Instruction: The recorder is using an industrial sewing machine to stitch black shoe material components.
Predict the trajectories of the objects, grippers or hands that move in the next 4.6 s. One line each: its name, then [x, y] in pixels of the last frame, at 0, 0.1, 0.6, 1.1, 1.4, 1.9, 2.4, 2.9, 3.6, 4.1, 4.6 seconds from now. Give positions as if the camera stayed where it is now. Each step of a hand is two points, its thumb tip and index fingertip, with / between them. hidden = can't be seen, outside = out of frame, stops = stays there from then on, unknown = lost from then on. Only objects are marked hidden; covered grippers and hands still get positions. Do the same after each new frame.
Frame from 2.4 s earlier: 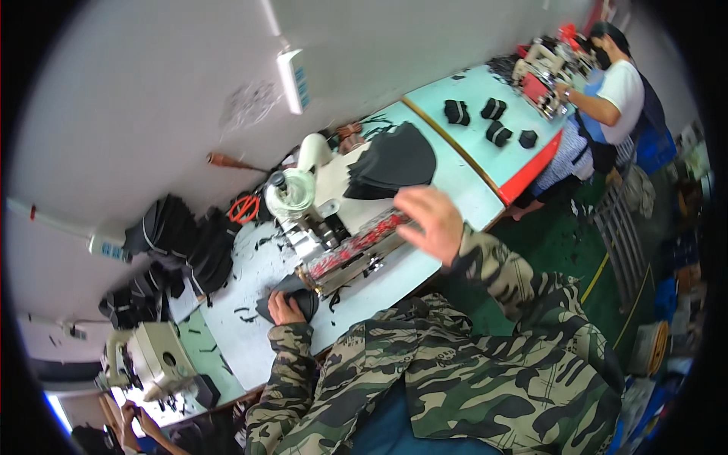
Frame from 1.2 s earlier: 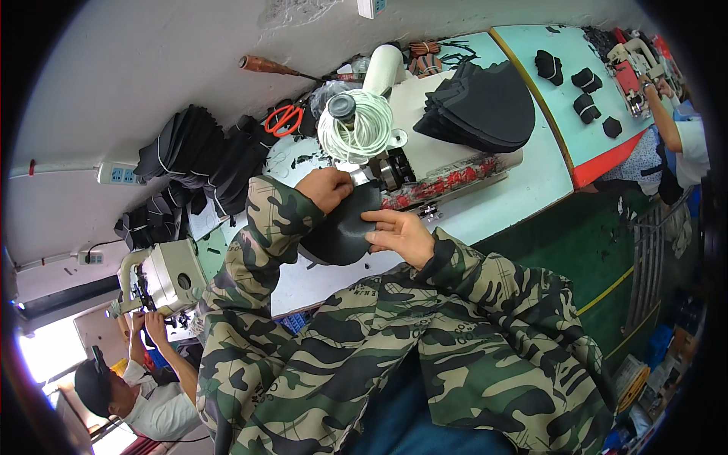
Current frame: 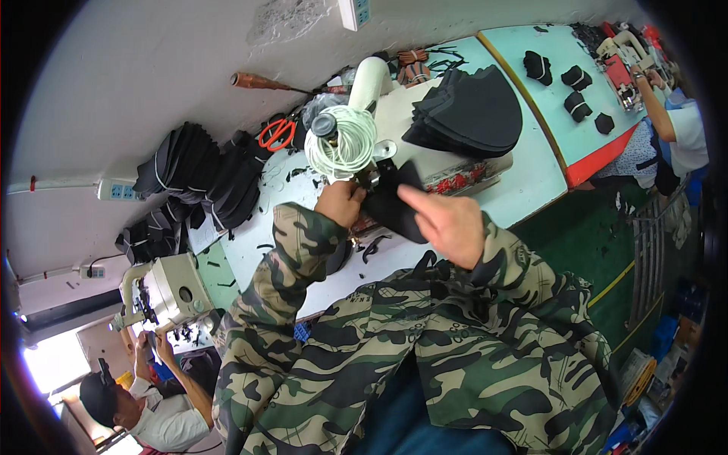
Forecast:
black fan-shaped shoe piece: [396, 202] [411, 179] [487, 104] hidden hidden hidden hidden hidden hidden hidden hidden
black fan-shaped shoe piece: hidden hidden [331, 245] [339, 240] [336, 236] [400, 195] [364, 229] [506, 68] [483, 113] hidden hidden
black fan-shaped shoe piece: hidden hidden hidden hidden hidden hidden hidden [329, 249] [341, 263] [356, 245] [340, 237]
left hand: [363, 188]/[359, 198] [356, 188]/[353, 197] [321, 239]/[317, 228] [334, 214]/[334, 216] [339, 198]/[339, 199] [365, 207]/[369, 205] [355, 188]/[356, 198] [321, 226]/[313, 216] [337, 242]/[332, 244] [339, 212]/[342, 211] [347, 195]/[343, 192]
right hand: [423, 217]/[407, 190] [449, 186]/[437, 144] [465, 162]/[461, 140] [379, 239]/[370, 223] [373, 236]/[364, 221] [421, 197]/[409, 182] [385, 243]/[372, 223] [525, 118]/[518, 94] [397, 246]/[386, 236] [387, 239]/[377, 229] [370, 241]/[363, 220]

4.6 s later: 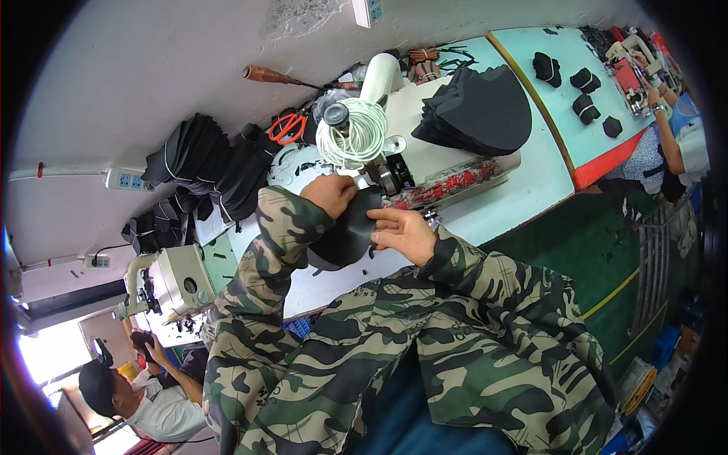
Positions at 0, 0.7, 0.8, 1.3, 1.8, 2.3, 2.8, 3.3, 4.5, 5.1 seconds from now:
black fan-shaped shoe piece: [347, 231] [406, 219] [393, 230] [410, 192] [495, 105] hidden hidden hidden hidden hidden
black fan-shaped shoe piece: hidden hidden hidden hidden [338, 241] [353, 248] [345, 227] [405, 196] [494, 109] hidden
left hand: [355, 191]/[352, 188] [367, 213]/[372, 226] [361, 204]/[365, 216] [366, 189]/[364, 197] [331, 230]/[324, 218] [343, 228]/[349, 227] [351, 189]/[348, 188] [370, 208]/[374, 214] [330, 236]/[324, 222] [343, 223]/[346, 225]
right hand: [376, 237]/[370, 216] [430, 206]/[418, 191] [419, 228]/[407, 213] [432, 204]/[425, 157] [480, 149]/[478, 130] [400, 248]/[389, 234] [380, 224]/[373, 211] [430, 189]/[421, 177] [462, 171]/[459, 153] [389, 237]/[378, 233]

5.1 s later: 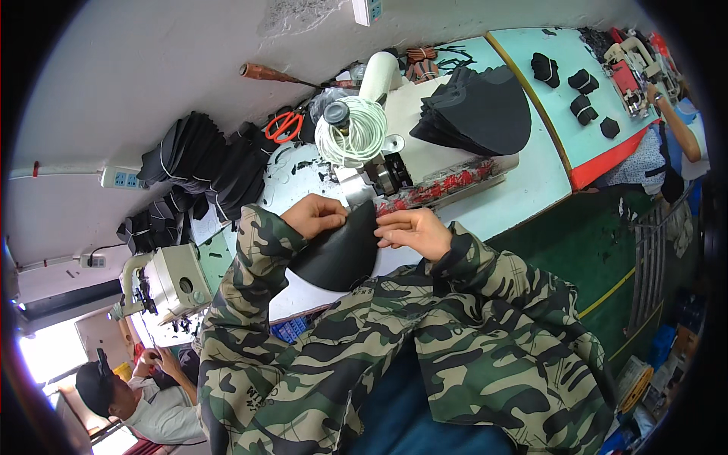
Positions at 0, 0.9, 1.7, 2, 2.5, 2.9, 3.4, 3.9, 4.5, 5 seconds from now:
black fan-shaped shoe piece: [342, 253] [394, 212] [369, 225] [417, 177] [499, 109] hidden hidden hidden hidden hidden
black fan-shaped shoe piece: hidden hidden [342, 254] [342, 254] [347, 252] [344, 262] [347, 232] [386, 221] [399, 219] [415, 200]
left hand: [342, 222]/[346, 224] [368, 189]/[362, 186] [362, 186]/[365, 196] [366, 183]/[365, 193] [335, 240]/[326, 231] [336, 247]/[345, 243] [342, 196]/[343, 197] [367, 188]/[361, 184] [369, 183]/[367, 178] [369, 210]/[378, 221]
right hand: [388, 237]/[378, 232] [411, 197]/[400, 187] [387, 238]/[375, 220] [449, 192]/[447, 141] [466, 162]/[463, 146] [406, 247]/[396, 237] [377, 234]/[369, 222] [410, 205]/[399, 192] [408, 191]/[399, 181] [432, 194]/[423, 182]

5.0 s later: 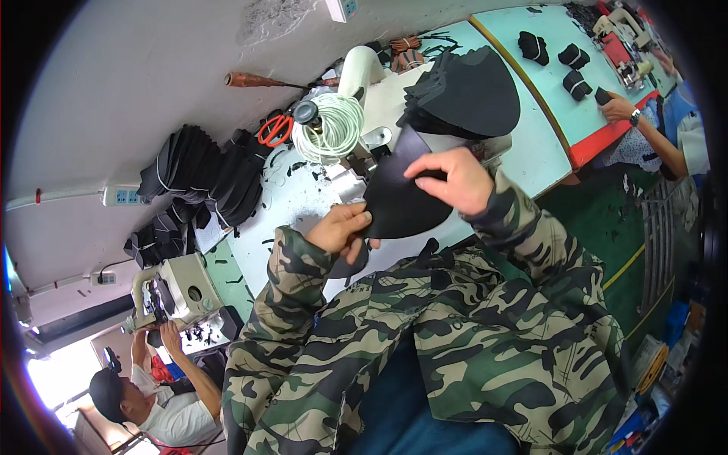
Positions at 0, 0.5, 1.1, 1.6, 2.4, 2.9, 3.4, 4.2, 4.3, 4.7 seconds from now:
black fan-shaped shoe piece: [402, 193] [373, 214] [487, 86] hidden hidden hidden hidden hidden hidden hidden
black fan-shaped shoe piece: [349, 264] [349, 264] [351, 252] [357, 254] [361, 215] [399, 178] [368, 219] [505, 60] [480, 89] hidden
stack of black shoe pieces: [464, 96] [464, 96] [464, 96] [464, 96] [464, 96] [464, 96] [464, 96] [464, 96] [464, 96] [431, 92]
left hand: [362, 208]/[372, 217] [357, 179]/[359, 190] [341, 237]/[327, 232] [348, 243]/[336, 245] [358, 181]/[354, 177] [368, 206]/[382, 217] [353, 187]/[359, 197] [397, 193]/[403, 190] [420, 187]/[420, 178] [428, 108]/[395, 87]
right hand: [423, 185]/[413, 174] [392, 233]/[381, 214] [479, 133]/[473, 114] [404, 245]/[391, 236] [384, 231]/[371, 212] [427, 179]/[417, 163] [378, 242]/[365, 229] [532, 111]/[520, 80] [498, 137]/[501, 93] [452, 84]/[451, 75]

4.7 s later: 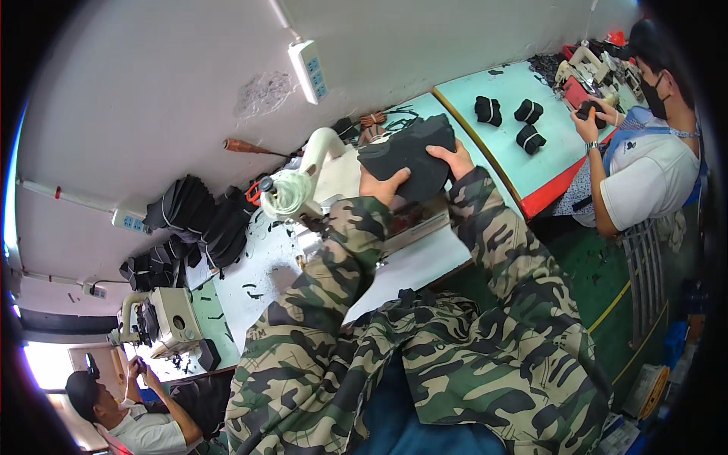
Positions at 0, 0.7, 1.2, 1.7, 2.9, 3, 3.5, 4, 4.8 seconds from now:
stack of black shoe pieces: [409, 157] [393, 175] [393, 183] [375, 204] [308, 315] [312, 319] [281, 334] [305, 394] [337, 427]
white elastic band: hidden hidden hidden hidden [232, 239] [232, 239] [230, 247] [277, 325] [353, 413]
left hand: [407, 171]/[379, 152] [414, 202]/[397, 174] [374, 193]/[369, 182] [352, 222]/[358, 215] [268, 262]/[266, 261] [273, 248]/[273, 247] [234, 258]/[235, 259] [308, 350]/[307, 338] [363, 427]/[358, 419]
right hand: [427, 150]/[428, 141] [442, 164]/[426, 154] [412, 174]/[420, 162] [412, 181]/[405, 176] [361, 324]/[360, 297] [359, 330]/[362, 301] [343, 340]/[331, 305] [384, 358]/[352, 350] [349, 406]/[355, 399]

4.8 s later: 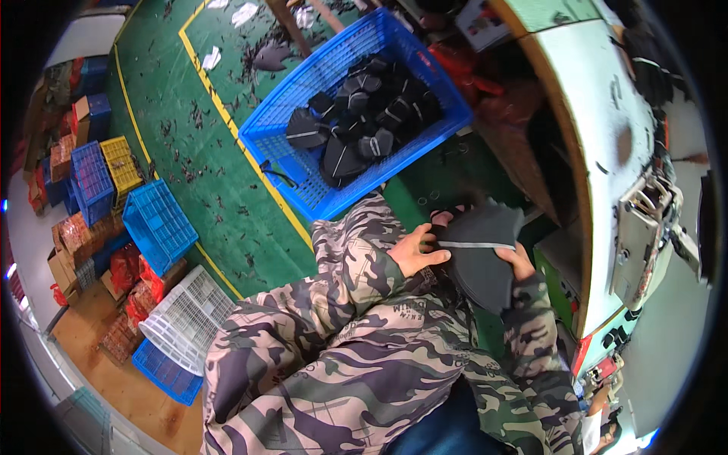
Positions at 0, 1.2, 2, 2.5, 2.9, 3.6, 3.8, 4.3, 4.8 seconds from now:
bundle of black shoe pieces: hidden hidden hidden hidden hidden hidden hidden [667, 78] [689, 141]
left hand: [441, 255]/[429, 226] [582, 380]/[595, 387] [487, 383]/[480, 391] [550, 342]/[546, 360] [565, 252]/[566, 253] [591, 153]/[588, 144] [644, 84]/[638, 89] unknown
right hand: [502, 249]/[490, 238] [427, 276]/[425, 269] [492, 278]/[490, 274] [541, 332]/[540, 336] [609, 340]/[615, 343] [593, 263]/[592, 255] [601, 235]/[600, 227] [615, 212]/[612, 207] [662, 145]/[656, 130]

